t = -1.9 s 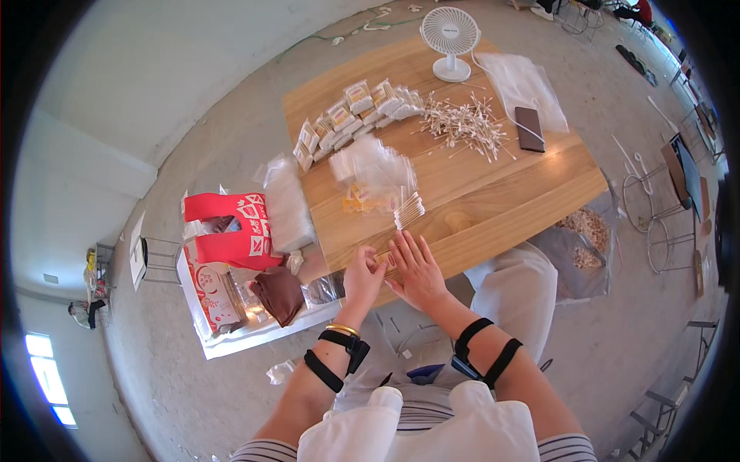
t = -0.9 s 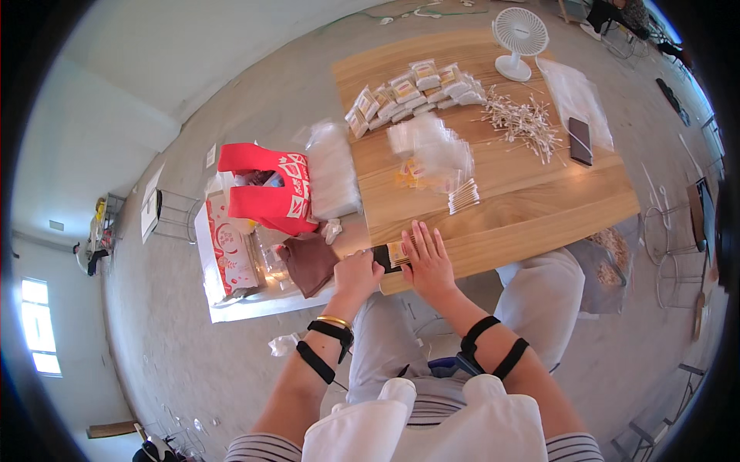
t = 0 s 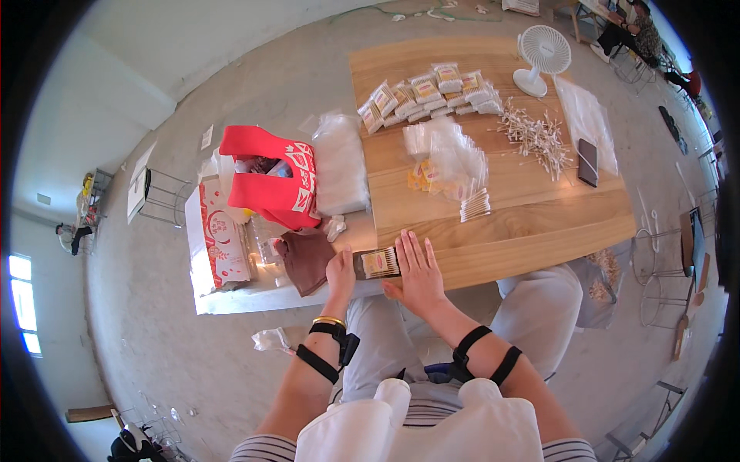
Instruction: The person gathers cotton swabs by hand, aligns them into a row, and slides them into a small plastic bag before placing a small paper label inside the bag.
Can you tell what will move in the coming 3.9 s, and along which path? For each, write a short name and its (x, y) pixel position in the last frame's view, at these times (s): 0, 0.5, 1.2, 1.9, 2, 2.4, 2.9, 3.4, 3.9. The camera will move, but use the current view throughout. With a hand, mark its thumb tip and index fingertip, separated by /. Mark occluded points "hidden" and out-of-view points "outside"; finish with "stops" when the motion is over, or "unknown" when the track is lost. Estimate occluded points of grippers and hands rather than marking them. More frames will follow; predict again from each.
row of cotton swabs: (475, 206) (475, 206) (472, 206) (477, 226) (478, 229) (479, 239) (479, 239) (480, 238) hidden
left hand: (343, 245)/(349, 259) (344, 249)/(339, 248) (457, 220)/(449, 186) (484, 261)/(473, 219) (484, 264)/(475, 222) (477, 271)/(477, 234) stops
right hand: (382, 285)/(401, 238) (414, 260)/(424, 223) (484, 211)/(477, 192) (531, 177)/(530, 164) (532, 171)/(528, 162) (511, 182)/(518, 169) (507, 179)/(507, 172) (509, 179)/(513, 176) (527, 179)/(530, 175)

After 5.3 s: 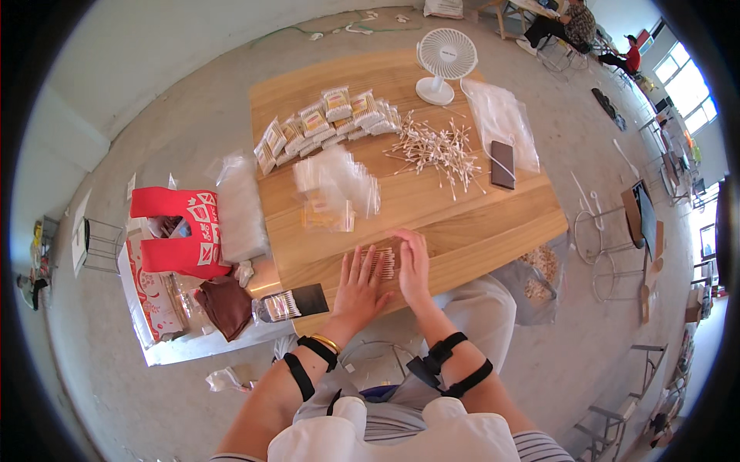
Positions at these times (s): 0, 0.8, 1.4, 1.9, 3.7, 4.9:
row of cotton swabs: (380, 263) (374, 265) (371, 265) (369, 264) (312, 294) (298, 300)
left hand: (391, 292)/(380, 254) (379, 289)/(363, 253) unknown
right hand: (404, 243)/(396, 235) (389, 262)/(390, 246) (436, 218)/(446, 207) (373, 287)/(383, 248) (321, 310)/(319, 274) (293, 326)/(300, 281)

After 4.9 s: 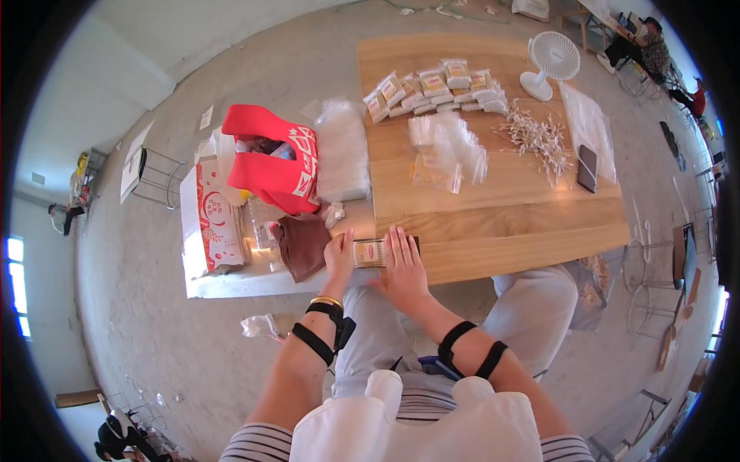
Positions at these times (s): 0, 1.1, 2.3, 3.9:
left hand: (349, 228)/(349, 243) (452, 259)/(455, 235) (450, 258)/(454, 234) (464, 252)/(463, 234)
right hand: (370, 278)/(389, 234) (506, 152)/(504, 135) (502, 186)/(506, 174) unknown

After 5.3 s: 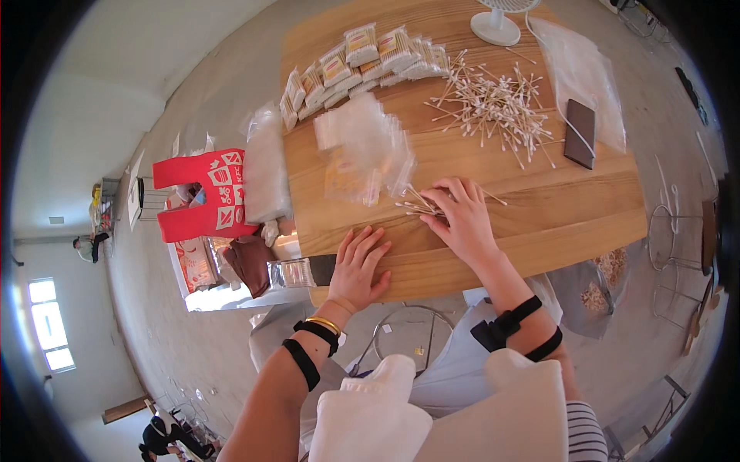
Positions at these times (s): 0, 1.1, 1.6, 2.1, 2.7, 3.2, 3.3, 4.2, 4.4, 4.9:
row of cotton swabs: (422, 207) (377, 233) (411, 218) (386, 230) (396, 240) stops
left hand: (386, 272)/(388, 243) (378, 291)/(356, 254) (368, 311)/(348, 276) (385, 283)/(365, 245) (403, 266)/(381, 227) (410, 262)/(389, 220) (412, 264)/(389, 222) (406, 271)/(386, 227) (408, 269)/(388, 226) (405, 265)/(380, 220)
right hand: (429, 216)/(429, 195) (400, 233)/(397, 228) (455, 226)/(451, 213) (441, 248)/(436, 232) (414, 220)/(415, 216) (442, 204)/(445, 203) (409, 217)/(411, 215) (504, 186)/(512, 187) (448, 211)/(453, 210) (406, 221)/(407, 218)

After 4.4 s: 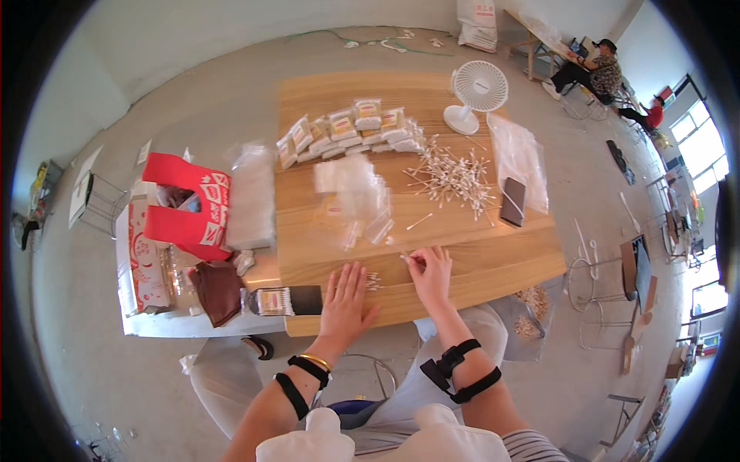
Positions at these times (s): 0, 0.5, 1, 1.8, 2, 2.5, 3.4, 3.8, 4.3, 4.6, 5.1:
row of cotton swabs: (368, 281) (368, 280) (366, 281) (365, 277) (359, 279) (359, 278) (358, 277) (356, 281) (354, 282) (356, 284) (308, 297)
left hand: (374, 307)/(360, 269) (374, 303)/(355, 261) (370, 301)/(353, 261) (369, 299)/(345, 256) (374, 301)/(353, 257) (378, 310)/(356, 269) (385, 300)/(361, 259) (365, 299)/(336, 259) (368, 297)/(339, 260) (363, 301)/(343, 265) (263, 276)/(265, 293)
right hand: (409, 259)/(414, 258) (376, 264)/(377, 262) (389, 265)/(389, 263) (384, 253)/(381, 251) (364, 260)/(359, 258) (386, 269)/(384, 264) (415, 281)/(415, 277) (368, 309)/(385, 268) (355, 299)/(365, 262) (355, 296)/(365, 260) (314, 310)/(318, 275)

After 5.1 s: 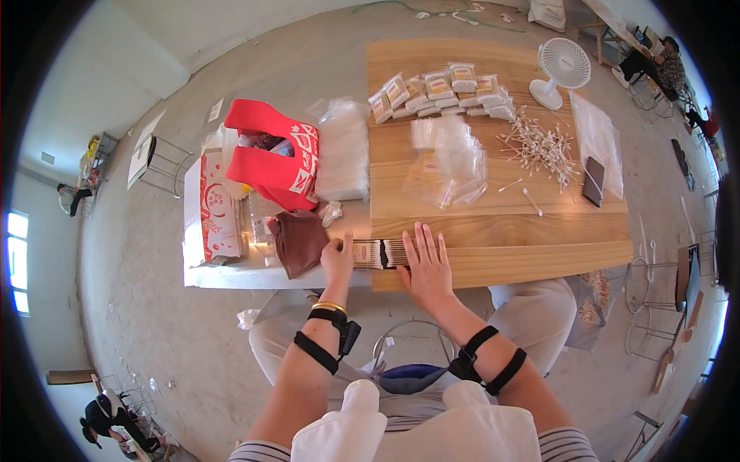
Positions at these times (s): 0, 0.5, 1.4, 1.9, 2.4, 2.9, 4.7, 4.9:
left hand: (349, 230)/(348, 248) (349, 228)/(353, 247) (320, 259)/(316, 251) (295, 304)/(284, 290) (227, 338)/(217, 333) unknown
right hand: (400, 267)/(409, 231) (373, 275)/(394, 230) (464, 279)/(490, 247) (487, 279)/(508, 254) (496, 253)/(512, 235) (527, 260)/(548, 239) (495, 261)/(514, 240) (499, 273)/(516, 250)

